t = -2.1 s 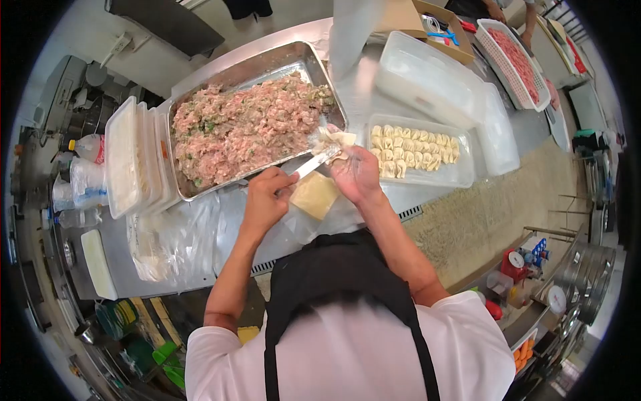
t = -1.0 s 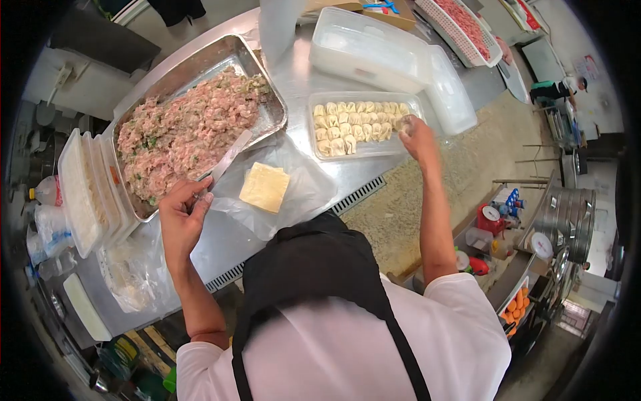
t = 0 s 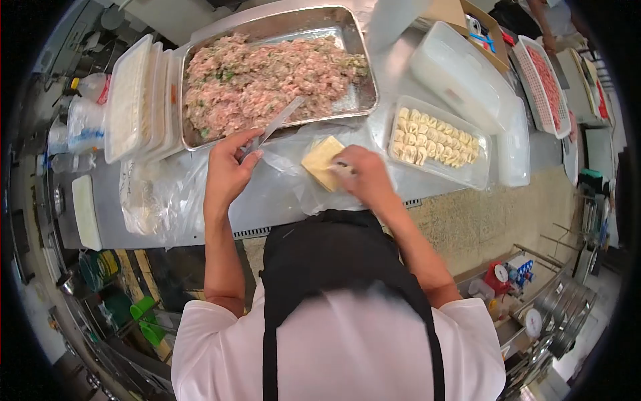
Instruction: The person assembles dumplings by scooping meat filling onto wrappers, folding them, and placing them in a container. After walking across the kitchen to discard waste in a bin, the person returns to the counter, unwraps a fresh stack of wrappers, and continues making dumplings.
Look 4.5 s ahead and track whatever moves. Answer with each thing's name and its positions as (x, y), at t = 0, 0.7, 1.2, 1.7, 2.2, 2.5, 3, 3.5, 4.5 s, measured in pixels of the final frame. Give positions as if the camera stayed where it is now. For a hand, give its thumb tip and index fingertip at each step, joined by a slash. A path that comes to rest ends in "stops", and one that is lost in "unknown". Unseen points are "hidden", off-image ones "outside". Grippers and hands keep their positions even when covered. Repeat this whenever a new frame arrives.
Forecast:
flat metal spreader: (274, 123) hidden hidden (297, 118) (333, 137) (344, 132) (345, 144) (319, 115) (305, 116)
yellow dumpling wrapper: (324, 161) (329, 161) (362, 150) (346, 135) (352, 122) (364, 121) (362, 129) (461, 155) (472, 159)
left hand: (259, 156)/(260, 133) (231, 130)/(236, 124) (241, 125)/(247, 117) (274, 136)/(286, 125) (307, 155)/(315, 144) (311, 153)/(326, 140) (317, 163)/(327, 152) (285, 148)/(293, 132) (275, 148)/(279, 131)
right hand: (336, 171)/(336, 161) (339, 156)/(341, 153) (391, 132)/(374, 131) (370, 120)/(351, 111) (375, 112)/(354, 100) (387, 112)/(367, 99) (360, 136)/(371, 109) (461, 140)/(456, 143) (469, 163)/(479, 155)

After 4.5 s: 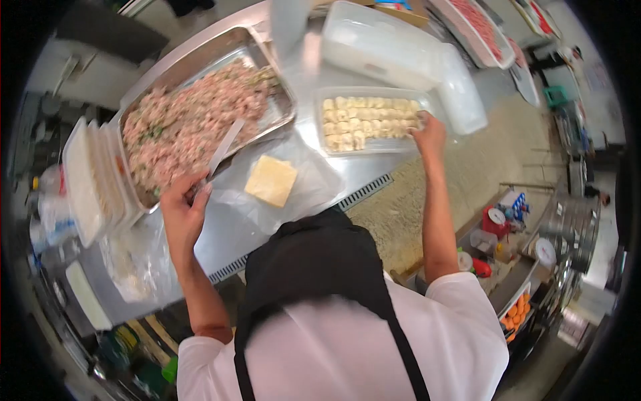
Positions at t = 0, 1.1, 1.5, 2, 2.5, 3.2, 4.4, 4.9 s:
flat metal spreader: (223, 149) (217, 156) (215, 158) hidden hidden (253, 158) (240, 148) (249, 154)
yellow dumpling wrapper: (270, 180) (286, 160) (289, 151) (304, 132) (302, 133) (296, 130) (408, 117) (424, 126)
left hand: (207, 189)/(205, 173) (164, 191)/(171, 176) (194, 182)/(202, 170) (177, 196)/(183, 179) (179, 177)/(181, 171) (230, 192)/(233, 175) (217, 189)/(220, 172) (226, 192)/(229, 172)
right hand: (412, 128)/(420, 116) (290, 143)/(281, 146) (297, 129)/(279, 133) (318, 116)/(298, 113) (308, 120)/(295, 118) (308, 116)/(284, 112) (406, 109)/(402, 112) (431, 127)/(431, 115)

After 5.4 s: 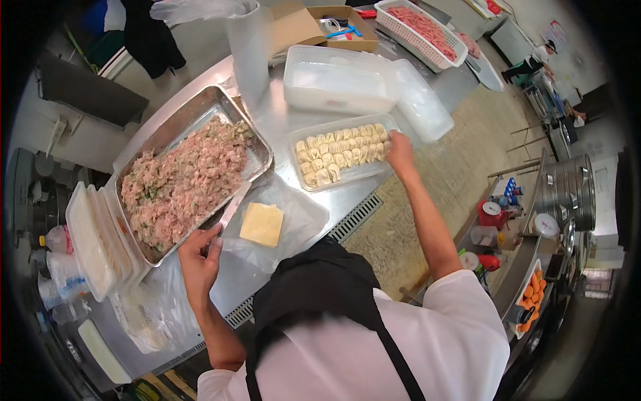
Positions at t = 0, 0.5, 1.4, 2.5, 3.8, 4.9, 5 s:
flat metal spreader: (231, 208) (216, 216) hidden hidden (251, 192) (220, 202) (221, 200)
yellow dumpling wrapper: (261, 224) (261, 224) (252, 224) (279, 196) (279, 169) (352, 158) (348, 161)
left hand: (219, 243)/(218, 225) (214, 245)/(207, 228) (187, 229)/(190, 217) (189, 225)/(196, 210) (240, 227)/(244, 209) (209, 240)/(207, 220) (209, 240)/(207, 220)
right hand: (389, 144)/(391, 138) (301, 195)/(298, 189) (254, 236)/(255, 232) (280, 180)/(268, 182) (287, 155)/(271, 150) (351, 153)/(359, 156) (346, 164)/(350, 157)

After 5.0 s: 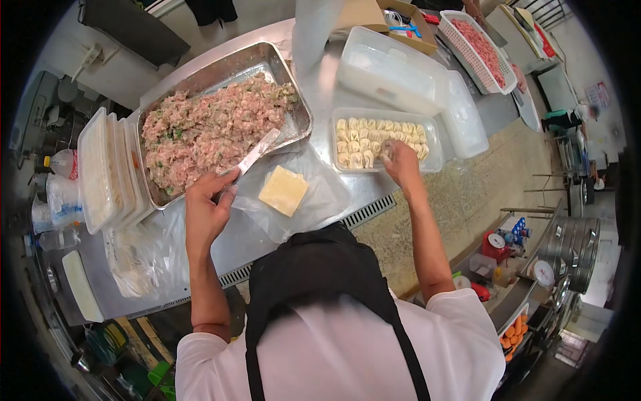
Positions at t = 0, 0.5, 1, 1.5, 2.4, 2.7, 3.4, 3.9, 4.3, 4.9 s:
flat metal spreader: (254, 154) (240, 158) (207, 178) (230, 174) (274, 166) (283, 156) (244, 155) (244, 157) (233, 161) (222, 168)
yellow dumpling wrapper: (386, 151) (367, 159) hidden hidden hidden hidden hidden hidden hidden hidden
yellow dumpling wrapper: (283, 190) (283, 190) (273, 192) (311, 162) (302, 142) (302, 136) (388, 142) (393, 155) hidden hidden
left hand: (231, 192)/(234, 171) (222, 193)/(224, 173) (194, 195)/(192, 178) (220, 166)/(225, 162) (256, 189)/(264, 176) (264, 184)/(273, 170) (223, 194)/(224, 174) (224, 194)/(226, 174) (218, 196)/(216, 177) (201, 183)/(204, 166)
right hand: (384, 154)/(389, 149) (374, 163)/(383, 149) (270, 198)/(275, 190) (328, 137)/(306, 141) (317, 127)/(296, 122) (321, 124)/(301, 118) (378, 133)/(376, 137) (390, 157)/(396, 143) (377, 156)/(382, 140) (273, 195)/(276, 192)

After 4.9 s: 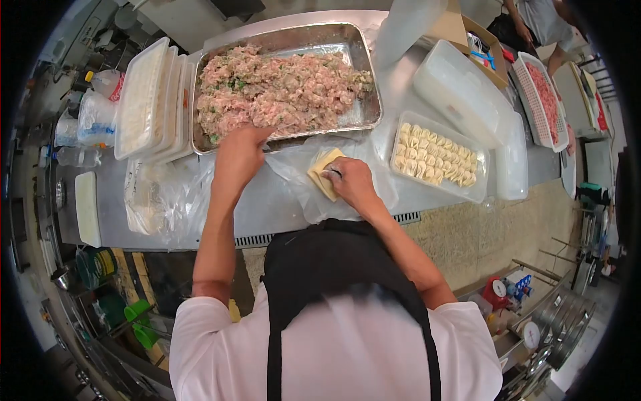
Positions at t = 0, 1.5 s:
flat metal spreader: (284, 131) (311, 123)
yellow dumpling wrapper: (327, 172) (380, 160)
left hand: (258, 141)/(266, 124) (293, 126)/(298, 123)
right hand: (326, 175)/(329, 173) (398, 150)/(381, 141)

